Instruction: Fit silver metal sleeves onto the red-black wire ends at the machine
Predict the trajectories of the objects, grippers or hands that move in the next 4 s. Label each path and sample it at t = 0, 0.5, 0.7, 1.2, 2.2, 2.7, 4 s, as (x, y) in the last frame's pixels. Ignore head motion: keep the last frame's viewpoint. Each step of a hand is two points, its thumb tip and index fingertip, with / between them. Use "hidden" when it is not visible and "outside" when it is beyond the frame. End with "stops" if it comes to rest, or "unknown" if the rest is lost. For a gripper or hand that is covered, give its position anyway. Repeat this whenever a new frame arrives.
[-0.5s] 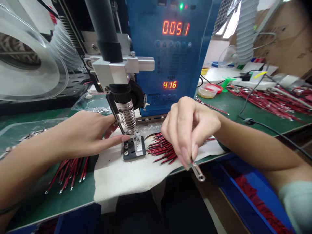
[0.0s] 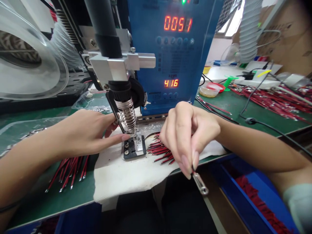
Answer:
red-black wire with silver sleeve attached: (196, 176) (175, 167) (168, 164) (147, 151) (139, 137) (138, 139) (197, 114)

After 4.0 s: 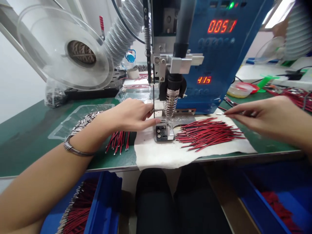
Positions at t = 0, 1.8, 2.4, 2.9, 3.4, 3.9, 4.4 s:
red-black wire: hidden hidden (178, 125) (171, 125) stops
silver metal sleeve: hidden hidden hidden hidden (158, 135) (155, 127) hidden
right hand: (231, 115)/(227, 117) (203, 117)/(199, 119) (179, 124)/(182, 127) (172, 125)/(173, 129) stops

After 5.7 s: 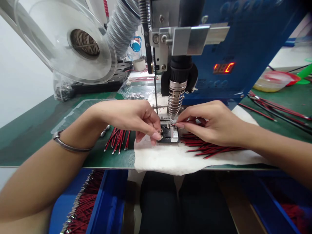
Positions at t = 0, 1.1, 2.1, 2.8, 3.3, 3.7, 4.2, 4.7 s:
silver metal sleeve: (161, 135) (169, 124) stops
left hand: (161, 141)/(154, 144) (169, 125)/(163, 135) (170, 125)/(167, 136) (170, 125)/(158, 138) (170, 126)/(159, 136) (169, 125)/(159, 137) (170, 124)/(163, 137) (169, 124)/(165, 135)
right hand: (178, 124)/(177, 128) (176, 124)/(177, 129) (176, 124)/(180, 128) (175, 122)/(179, 128) (175, 122)/(179, 130) (170, 123)/(180, 129) (167, 123)/(181, 130) (174, 124)/(177, 129)

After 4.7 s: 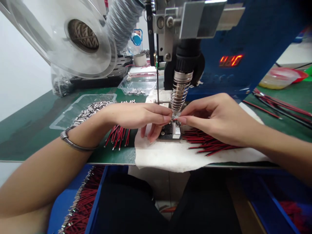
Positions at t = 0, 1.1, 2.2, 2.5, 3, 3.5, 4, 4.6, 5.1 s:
left hand: (171, 121)/(166, 132) (172, 121)/(167, 133) (174, 121)/(164, 136) (172, 121)/(161, 131) (172, 120)/(160, 130) (172, 121)/(160, 133) (171, 121)/(164, 134) (171, 121)/(163, 133) (171, 126)/(167, 134)

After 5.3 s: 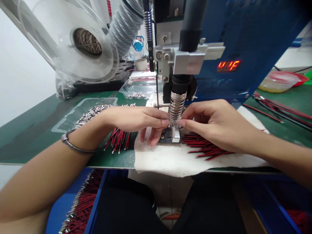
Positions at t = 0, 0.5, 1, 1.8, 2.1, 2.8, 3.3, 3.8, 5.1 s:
left hand: (173, 127)/(165, 138) (173, 128)/(165, 140) (173, 126)/(165, 140) (172, 127)/(158, 138) (173, 126)/(160, 136) (161, 113)/(145, 117) (161, 113)/(148, 115) stops
right hand: (174, 123)/(183, 129) (175, 122)/(182, 129) (174, 122)/(181, 128) (183, 128)/(181, 131) (182, 126)/(178, 131) (183, 125)/(181, 131) (182, 125)/(177, 129) stops

